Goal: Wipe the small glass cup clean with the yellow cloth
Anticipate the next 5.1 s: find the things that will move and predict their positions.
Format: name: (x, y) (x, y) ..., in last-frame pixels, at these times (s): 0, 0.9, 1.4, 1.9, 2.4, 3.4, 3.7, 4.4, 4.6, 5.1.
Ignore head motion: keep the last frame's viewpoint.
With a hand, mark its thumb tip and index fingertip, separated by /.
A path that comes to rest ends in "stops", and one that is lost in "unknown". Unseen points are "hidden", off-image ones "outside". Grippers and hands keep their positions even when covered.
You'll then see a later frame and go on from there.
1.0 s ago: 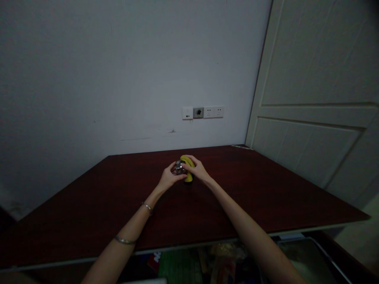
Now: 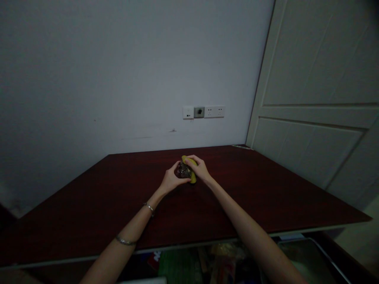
left hand: (189, 180)/(182, 161) (190, 180)/(184, 162) (190, 180)/(183, 161) (189, 175)/(183, 161) (189, 173)/(184, 162) (190, 179)/(186, 166) (191, 179)/(187, 165) (189, 177)/(186, 166) (189, 175)/(185, 165) (187, 172)/(184, 165)
right hand: (187, 161)/(185, 160) (184, 165)/(183, 163) (185, 163)/(184, 161) (187, 161)/(186, 158) (185, 163)/(185, 160) (183, 167)/(183, 164) (184, 163)/(184, 161) (185, 162)/(186, 161) (183, 169)/(184, 165) (183, 168)/(184, 165)

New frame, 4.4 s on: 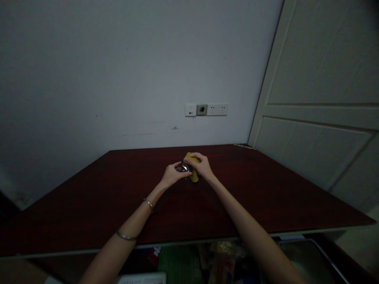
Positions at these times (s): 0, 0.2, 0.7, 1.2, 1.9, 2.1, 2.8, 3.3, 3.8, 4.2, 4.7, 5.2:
left hand: (190, 175)/(187, 164) (190, 173)/(187, 163) (188, 170)/(185, 163) (189, 169)/(185, 161) (185, 165)/(184, 164) (184, 163)/(184, 164) (188, 173)/(183, 159) (189, 172)/(185, 161) (191, 174)/(186, 161) (192, 176)/(188, 161) (194, 180)/(190, 163) (194, 179)/(189, 163)
right hand: (186, 160)/(187, 159) (184, 166)/(185, 163) (184, 166)/(185, 163) (187, 164)/(188, 161) (184, 174)/(184, 152) (183, 173)/(184, 152) (184, 166)/(186, 153) (187, 162)/(186, 158) (188, 161)/(187, 159) (188, 159)/(186, 159) (186, 161)/(186, 160) (185, 162)/(184, 161)

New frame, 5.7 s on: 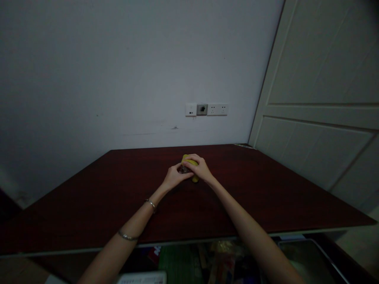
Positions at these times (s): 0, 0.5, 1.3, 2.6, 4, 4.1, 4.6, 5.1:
left hand: (192, 174)/(189, 167) (191, 173)/(188, 165) (190, 171)/(188, 163) (185, 164)/(185, 164) (188, 172)/(185, 161) (188, 172)/(185, 161) (189, 173)/(184, 160) (190, 176)/(185, 159)
right hand: (184, 163)/(184, 160) (185, 162)/(184, 160) (185, 168)/(184, 164) (184, 175)/(183, 152) (188, 159)/(186, 155) (188, 160)/(186, 156) stops

